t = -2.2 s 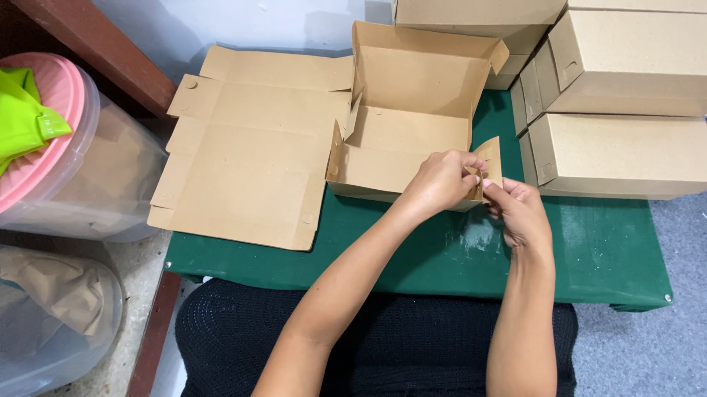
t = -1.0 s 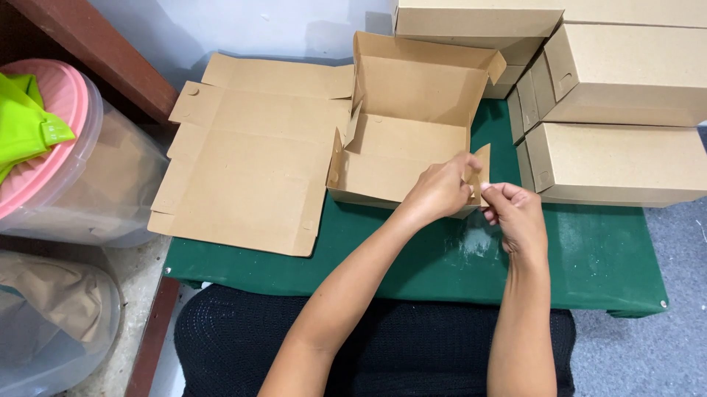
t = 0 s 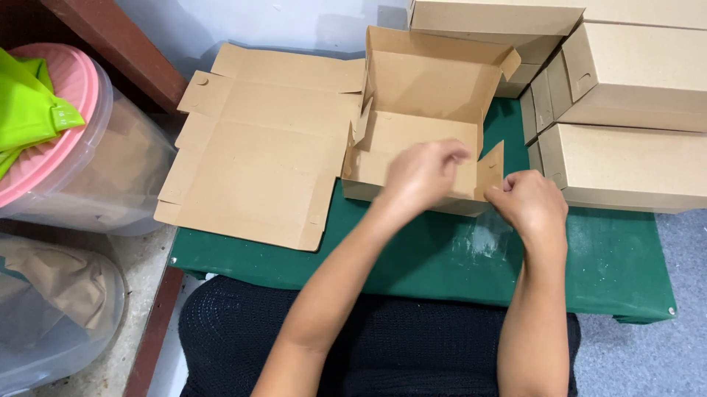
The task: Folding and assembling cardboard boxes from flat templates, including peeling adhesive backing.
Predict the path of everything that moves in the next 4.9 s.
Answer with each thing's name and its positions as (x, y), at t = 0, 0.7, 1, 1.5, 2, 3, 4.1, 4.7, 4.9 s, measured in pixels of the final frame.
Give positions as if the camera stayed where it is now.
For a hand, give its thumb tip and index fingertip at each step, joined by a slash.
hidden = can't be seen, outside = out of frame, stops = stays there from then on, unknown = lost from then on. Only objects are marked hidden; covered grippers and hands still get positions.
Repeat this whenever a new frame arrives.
partly folded brown cardboard box: (425, 124) (424, 120) (425, 116) (427, 119) (430, 129) (437, 131) (439, 132) (428, 125) (431, 128)
left hand: (449, 161)/(466, 155) (354, 146)/(349, 135) (351, 147)/(350, 136) (345, 146)/(344, 136) (347, 146)/(344, 134) (348, 140)/(348, 130) (352, 150)/(352, 150) (352, 148)/(346, 145) (352, 152)/(341, 150)
right hand: (495, 192)/(512, 214) (370, 108)/(368, 103) (366, 109)/(361, 109) (372, 146)/(375, 122) (368, 149)/(365, 147) (366, 150)/(364, 151) (367, 158)/(369, 162) (487, 146)/(483, 143) (509, 153)/(510, 153)

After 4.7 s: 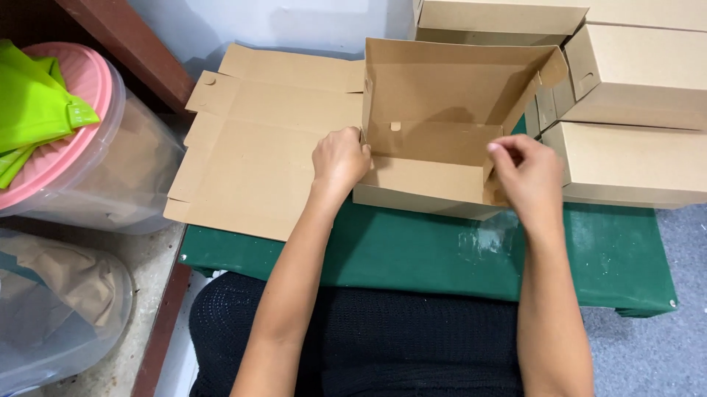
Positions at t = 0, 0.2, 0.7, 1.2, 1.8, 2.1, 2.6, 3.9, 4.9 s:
partly folded brown cardboard box: (439, 129) (442, 132) (444, 132) (441, 135) (438, 139) (439, 139) (438, 140) (428, 145) (438, 150)
left hand: (362, 151)/(356, 148) (363, 155)/(352, 152) (494, 150)/(479, 144) (488, 164)/(489, 162) (487, 171)/(491, 165) (489, 176)/(498, 165) (494, 178)/(500, 164) (366, 123)/(335, 80) (350, 119)/(350, 93)
right hand: (497, 149)/(493, 147) (518, 157)/(519, 157) (515, 171)/(510, 186) (506, 168)/(498, 177) (500, 164)/(497, 173) (500, 164)/(499, 172) (507, 165)/(504, 169) (495, 177)/(504, 190) (363, 98)/(352, 90)

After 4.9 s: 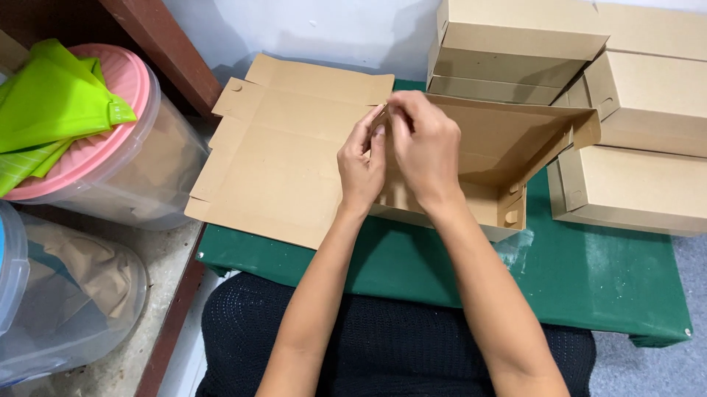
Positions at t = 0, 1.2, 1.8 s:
left hand: (379, 129)/(381, 104) (394, 137)/(398, 129) (391, 136)/(391, 131)
right hand: (396, 109)/(387, 102) (401, 142)/(402, 145) (407, 148)/(400, 140)

